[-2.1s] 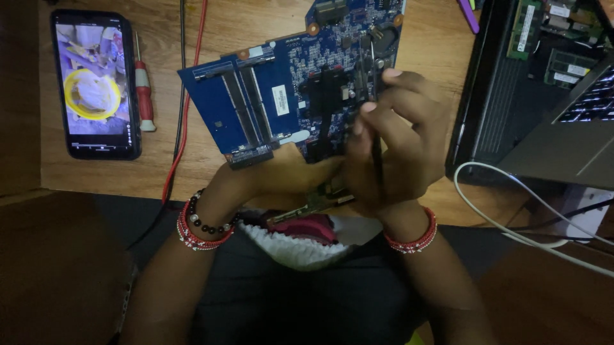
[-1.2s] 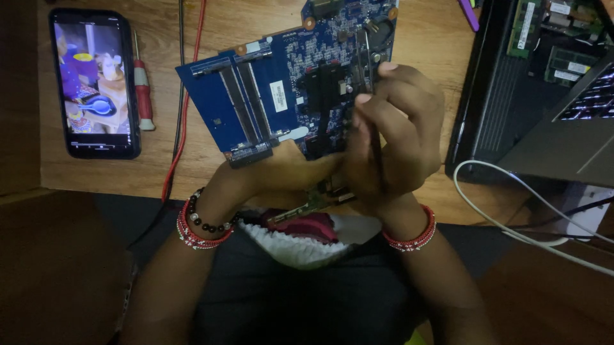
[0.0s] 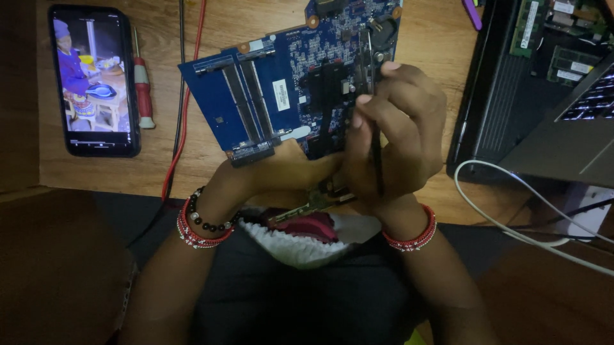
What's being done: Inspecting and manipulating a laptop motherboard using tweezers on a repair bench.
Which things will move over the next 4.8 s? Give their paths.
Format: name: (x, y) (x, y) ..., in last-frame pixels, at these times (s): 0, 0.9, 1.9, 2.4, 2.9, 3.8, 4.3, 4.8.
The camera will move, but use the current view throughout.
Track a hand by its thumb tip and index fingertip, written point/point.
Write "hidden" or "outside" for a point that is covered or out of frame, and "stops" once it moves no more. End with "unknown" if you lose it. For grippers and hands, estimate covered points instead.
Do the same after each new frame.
left hand: (292, 161)/(299, 151) (343, 159)/(342, 146) (330, 146)/(330, 132) (292, 155)/(291, 146) (289, 160)/(288, 152) (288, 160)/(286, 153) (289, 162)/(286, 156) (289, 163)/(286, 158)

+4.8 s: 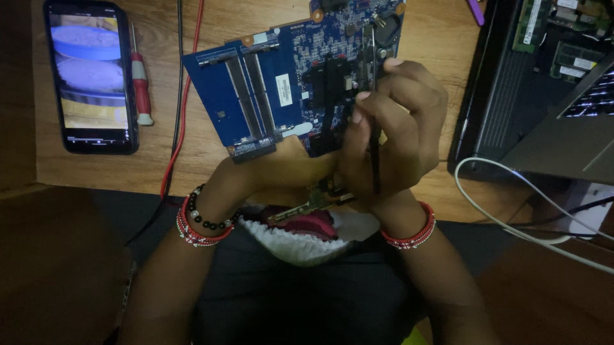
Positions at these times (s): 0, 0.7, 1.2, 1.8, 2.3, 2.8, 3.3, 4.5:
black metal tweezers: (373, 105) (375, 106) (377, 106) (376, 106) (376, 106) (430, 96) (431, 110) (428, 102)
left hand: (289, 161)/(286, 156) (290, 164)/(286, 160) (289, 165)/(285, 162) (331, 163)/(322, 160) (339, 150)/(336, 136) (348, 154)/(315, 160) (346, 155)/(326, 127) (349, 155)/(320, 150)
right hand: (368, 109)/(365, 101) (368, 110)/(366, 101) (371, 111)/(367, 103) (370, 110)/(366, 102) (371, 108)/(367, 100) (415, 108)/(421, 92) (431, 81)/(421, 46) (422, 76)/(420, 23)

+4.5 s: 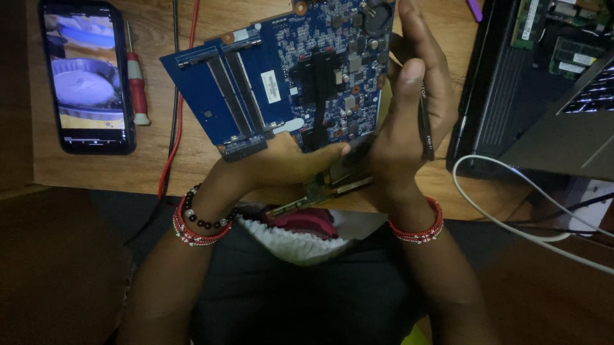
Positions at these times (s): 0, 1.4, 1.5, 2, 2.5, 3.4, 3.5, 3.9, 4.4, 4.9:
blue laptop motherboard: (302, 89) (287, 69) stops
black metal tweezers: (422, 96) (407, 97) (406, 98) (404, 97) stops
left hand: (346, 152)/(318, 147) (335, 129)/(288, 152) (334, 128)/(297, 152) (333, 127)/(310, 135) (335, 128)/(318, 137) (334, 127)/(318, 140) (335, 126)/(328, 123) (336, 125)/(323, 126) (335, 126)/(333, 106) (335, 126)/(330, 121)
right hand: (416, 70)/(413, 16) (382, 80)/(386, 76) (380, 79)/(383, 78) (376, 78)/(381, 76) (375, 79)/(379, 78) stops

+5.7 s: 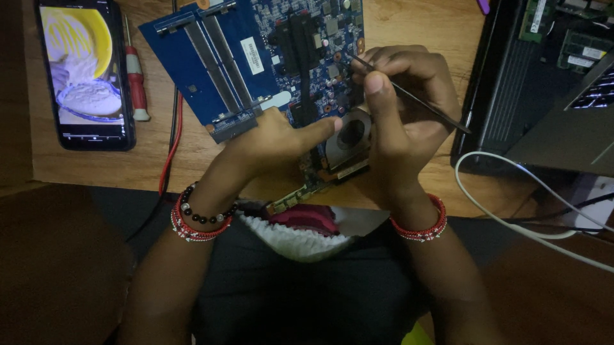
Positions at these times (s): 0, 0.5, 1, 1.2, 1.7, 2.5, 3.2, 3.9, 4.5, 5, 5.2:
black metal tweezers: (403, 90) (403, 90) (403, 91) (403, 90) (403, 90) (403, 90) (402, 90) (403, 92) (405, 93) (413, 92) (439, 91)
left hand: (337, 122)/(329, 125) (337, 123)/(328, 130) (337, 122)/(335, 112) (338, 123)/(330, 118) (337, 123)/(328, 125) (336, 123)/(332, 120) (337, 122)/(333, 117) (337, 124)/(326, 120) (339, 124)/(298, 147) (340, 127)/(295, 148) (339, 130)/(307, 141)
right hand: (376, 73)/(380, 72) (377, 74)/(380, 73) (376, 76)/(379, 75) (376, 74)/(379, 72) (377, 75)/(380, 71) (376, 75)/(379, 73) (376, 74)/(379, 72) (377, 74)/(380, 73) (374, 76)/(380, 75) (390, 73)/(395, 70) (427, 70)/(425, 64)

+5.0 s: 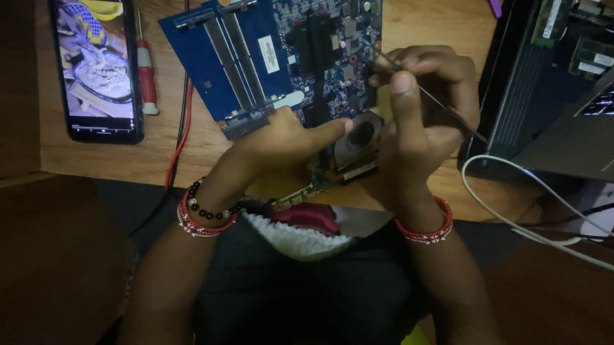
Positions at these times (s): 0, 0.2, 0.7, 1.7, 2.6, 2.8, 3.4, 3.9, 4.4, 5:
blue laptop motherboard: (302, 63) (293, 65) (282, 51) (312, 32) (296, 35) (273, 29) (293, 36) (297, 36) stops
black metal tweezers: (427, 94) (454, 93) (412, 100) (434, 98) (429, 90) (414, 85) (410, 83) (407, 82) (406, 80) (396, 83)
left hand: (347, 126)/(301, 146) (345, 129)/(313, 140) (333, 83)/(337, 46) (349, 107)/(332, 68) (337, 96)/(313, 66) (323, 79)/(291, 56) (333, 100)/(308, 64) (336, 99)/(315, 61) (334, 98)/(315, 60) (331, 96)/(314, 59)
right hand: (404, 73)/(409, 70) (443, 71)/(440, 65) (389, 60)/(371, 34) (389, 70)/(403, 31) (388, 64)/(396, 25) (366, 78)/(378, 29) (359, 82)/(369, 49) (364, 82)/(367, 45) (366, 84)/(367, 52) (358, 79)/(357, 50)

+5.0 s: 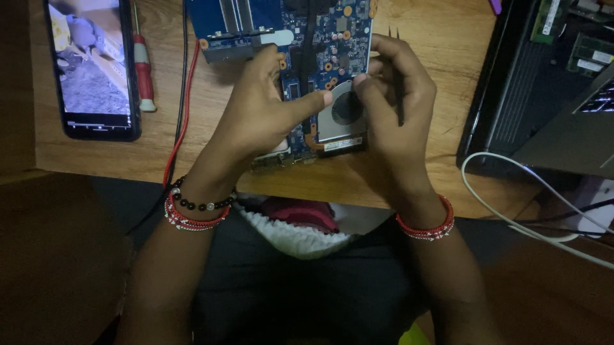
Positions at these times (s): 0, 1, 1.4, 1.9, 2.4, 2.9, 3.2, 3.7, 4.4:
blue laptop motherboard: (299, 34) (313, 32) (339, 19) (354, 17) (343, 19) (327, 20) (339, 21) (356, 26) (356, 26)
black metal tweezers: (397, 80) (410, 88) (430, 89) (441, 91) (430, 83) (423, 75) (432, 77) (430, 115) (379, 111)
left hand: (331, 93)/(314, 56) (341, 101)/(324, 59) (343, 100)/(332, 44) (332, 128)/(329, 36) (345, 124)/(320, 26) (341, 113)/(326, 30) (342, 119)/(327, 29) (347, 123)/(341, 42) (345, 121)/(345, 44)
right hand: (359, 76)/(358, 46) (363, 66)/(359, 50) (389, 61)/(385, 45) (400, 59)/(398, 43) (388, 60)/(407, 23) (383, 59)/(405, 14) (395, 58)/(416, 16) (426, 101)/(461, 48) (366, 91)/(363, 93)

